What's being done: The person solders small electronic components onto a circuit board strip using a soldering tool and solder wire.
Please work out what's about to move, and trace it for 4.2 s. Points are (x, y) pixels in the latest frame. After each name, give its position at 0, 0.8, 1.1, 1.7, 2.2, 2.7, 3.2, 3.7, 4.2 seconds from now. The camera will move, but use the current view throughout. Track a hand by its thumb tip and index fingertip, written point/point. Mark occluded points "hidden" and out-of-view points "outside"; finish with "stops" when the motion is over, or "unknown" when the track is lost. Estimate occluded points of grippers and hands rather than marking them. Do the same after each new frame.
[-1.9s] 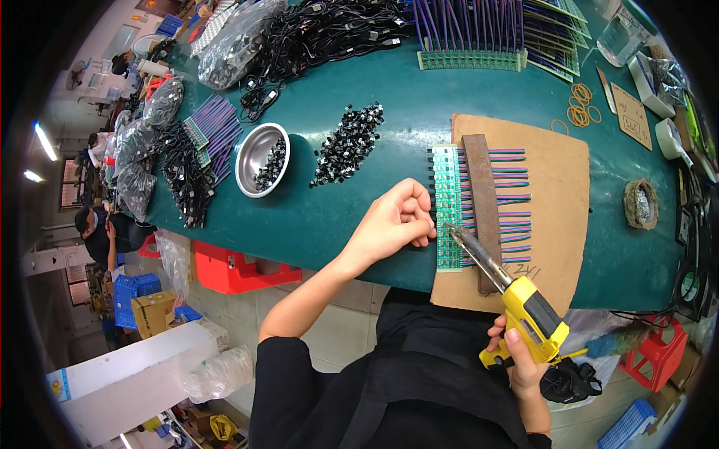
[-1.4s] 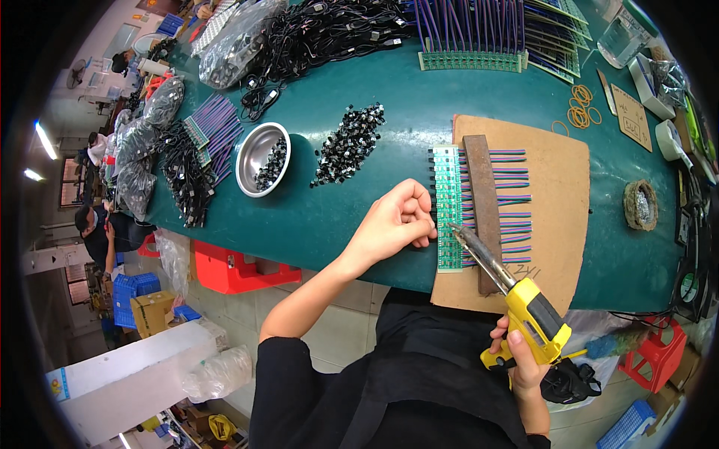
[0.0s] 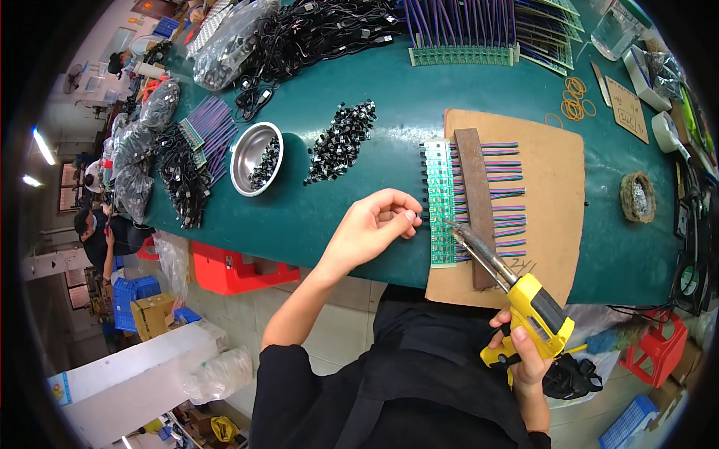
small black component: (417, 216) (429, 231) (427, 231) (427, 231) (427, 230) (427, 230) (427, 230) hidden hidden
small black component: hidden hidden hidden hidden hidden hidden (404, 177) (428, 238) (429, 238)
left hand: (412, 214)/(414, 208) (424, 226)/(419, 206) (424, 225)/(419, 207) (424, 224)/(418, 207) (426, 215)/(417, 203) (374, 153)/(373, 144) (399, 175)/(398, 171) (425, 232)/(414, 211) (429, 235)/(417, 214)
right hand: (517, 330)/(516, 298) (507, 330)/(504, 306) (502, 331)/(502, 308) (511, 334)/(512, 304) (503, 325)/(503, 299) (521, 326)/(520, 298) (521, 328)/(521, 299) (512, 335)/(509, 309) (504, 336)/(502, 311)

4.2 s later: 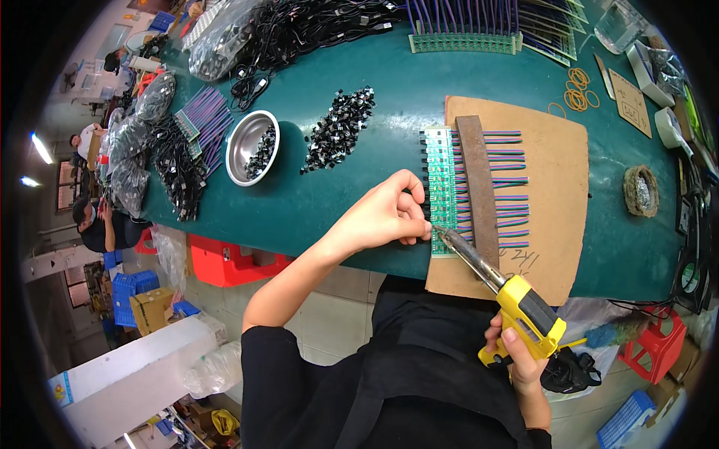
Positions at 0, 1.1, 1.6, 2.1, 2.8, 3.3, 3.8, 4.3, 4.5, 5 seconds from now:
yellow soldering gun: (526, 312) (525, 315) (523, 317) (633, 269) (619, 299) (570, 297) (561, 299) (526, 287) (532, 293) (543, 300)
small black component: (429, 228) (430, 230) (429, 229) (429, 228) (426, 211) (426, 211) (426, 211) (426, 211) (426, 211) hidden
small black component: hidden hidden hidden hidden hidden (364, 137) (413, 183) (482, 279) (488, 292) (434, 228)
right hand: (506, 330)/(504, 304) (509, 333)/(509, 306) (505, 335)/(505, 307) (621, 270)/(652, 250) (603, 314)/(602, 277) (554, 315)/(553, 276) (541, 317)/(547, 273) (484, 296)/(538, 242) (490, 297)/(541, 246) (505, 313)/(538, 257)

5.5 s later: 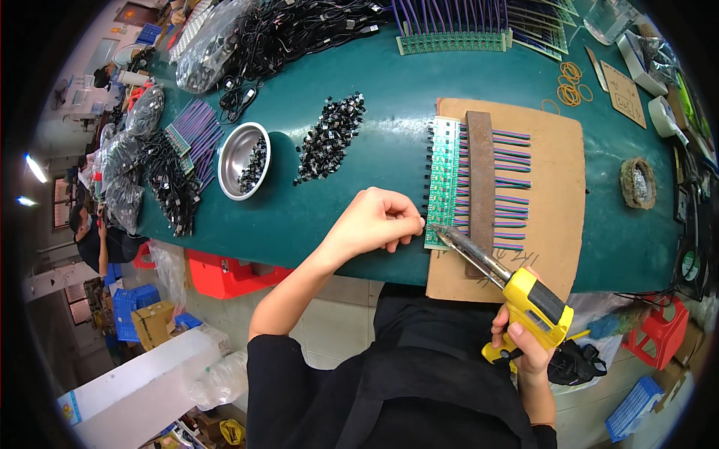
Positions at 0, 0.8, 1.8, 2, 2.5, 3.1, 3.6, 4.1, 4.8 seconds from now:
yellow soldering gun: (534, 303) (527, 313) (535, 315) (541, 312) (545, 308) (543, 308) (532, 311) (526, 314) (529, 317)
small black component: hidden hidden hidden hidden hidden (359, 157) (422, 241) stops
left hand: (418, 223)/(416, 229) (419, 225)/(416, 232) (419, 223)/(418, 228) (417, 224)/(418, 230) (356, 134)/(355, 131) (354, 152)/(355, 149) (417, 237)/(411, 215) (422, 234)/(412, 210) unknown
right hand: (514, 326)/(523, 271) (502, 333)/(518, 279) (506, 333)/(525, 279) (513, 331)/(534, 275) (520, 327)/(539, 272) (517, 327)/(538, 270) (512, 332)/(526, 276) (502, 337)/(516, 281) (505, 338)/(519, 284)

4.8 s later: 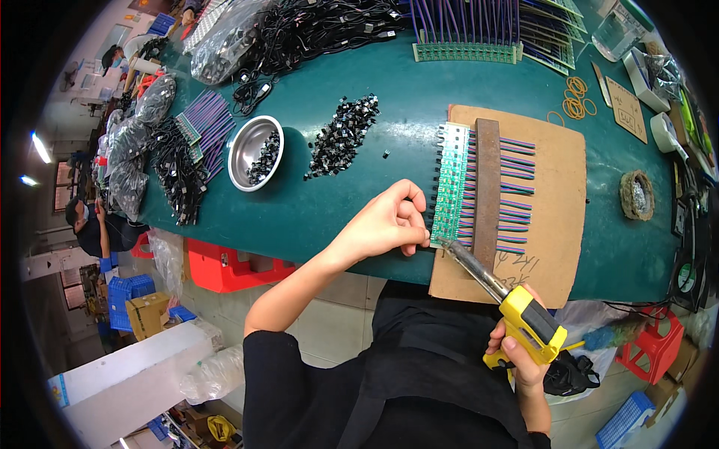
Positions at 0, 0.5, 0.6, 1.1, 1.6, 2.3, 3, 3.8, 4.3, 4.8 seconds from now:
yellow soldering gun: (528, 320) (557, 321) (569, 318) (621, 285) (673, 219) (610, 178) (563, 202) (546, 213) (566, 213) (548, 219)
bundled black USB cable: hidden hidden hidden hidden (349, 22) (504, 146) (470, 200) (429, 139) hidden hidden
right hand: (504, 340)/(519, 288) (535, 338)/(555, 281) (547, 335)/(566, 277) (605, 305)/(601, 266) (654, 236)/(653, 185) (571, 176)/(621, 139) (525, 232)/(554, 160) (520, 228)/(518, 213) (537, 231)/(541, 194) (521, 238)/(522, 214)

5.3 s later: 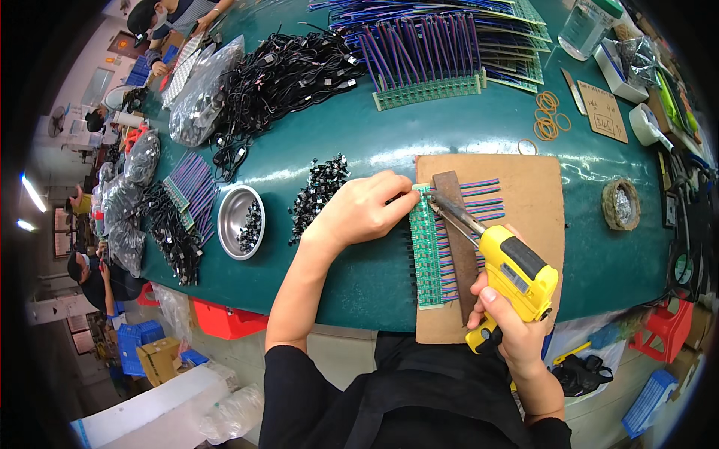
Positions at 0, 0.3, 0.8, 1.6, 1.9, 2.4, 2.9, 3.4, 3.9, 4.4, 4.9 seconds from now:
yellow soldering gun: (515, 267) (512, 267) (548, 265) (553, 266) (558, 246) (558, 252) (541, 277) (527, 283) (525, 279) (509, 276) (522, 278)
bundled black USB cable: hidden hidden hidden (337, 106) (369, 226) (440, 322) (454, 282) (455, 298) (398, 200) stops
left hand: (403, 204)/(414, 196) (405, 206)/(415, 198) (408, 200)/(412, 195) (338, 112)/(329, 103) (359, 228)/(369, 201) (406, 311)/(411, 314) (479, 278)/(473, 274) (480, 310)/(475, 306) (417, 198)/(411, 194) stops
right hand: (488, 291)/(497, 245) (484, 292)/(493, 248) (521, 287)/(523, 250) (526, 289)/(531, 247) (525, 265)/(535, 221) (522, 273)/(546, 218) (497, 294)/(549, 225) (495, 292)/(544, 232) (498, 301)/(498, 273) (481, 298)/(479, 284) (491, 300)/(496, 268)

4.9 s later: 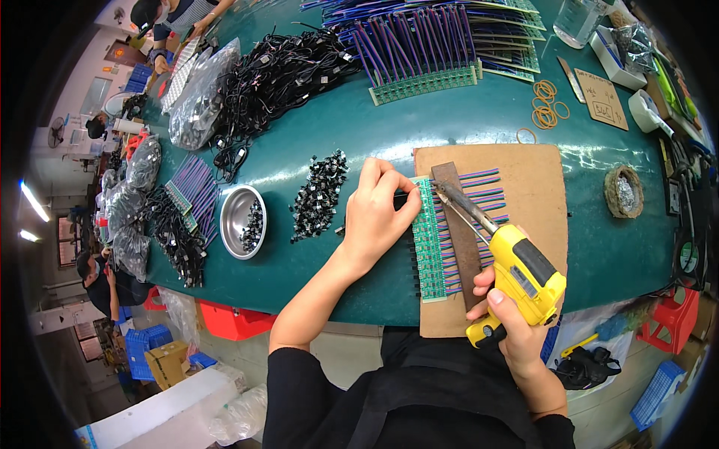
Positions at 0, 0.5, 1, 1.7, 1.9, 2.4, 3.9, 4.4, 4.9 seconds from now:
yellow soldering gun: (524, 269) (517, 276) (511, 277) (520, 275) (527, 274) (546, 274) (552, 264) (539, 287) (542, 275)
bundled black USB cable: (400, 199) (391, 196) (392, 196) (394, 196) (394, 197) (374, 206) (374, 206) (374, 206) hidden
bundled black USB cable: hidden hidden hidden hidden hidden (312, 79) (445, 279) (464, 300) (402, 211)
left hand: (413, 191)/(405, 190) (401, 204)/(411, 195) (400, 206)/(416, 197) (399, 206)/(413, 196) (400, 204)/(412, 195) (324, 90)/(320, 77) (387, 261)/(392, 262) (466, 322)/(474, 288) (411, 216)/(408, 208)
right hand: (493, 292)/(497, 259) (489, 297)/(491, 272) (484, 298)/(486, 274) (492, 298)/(493, 268) (497, 298)/(499, 266) (518, 298)/(524, 259) (511, 287)/(546, 219) (497, 306)/(545, 235) (509, 298)/(518, 251)

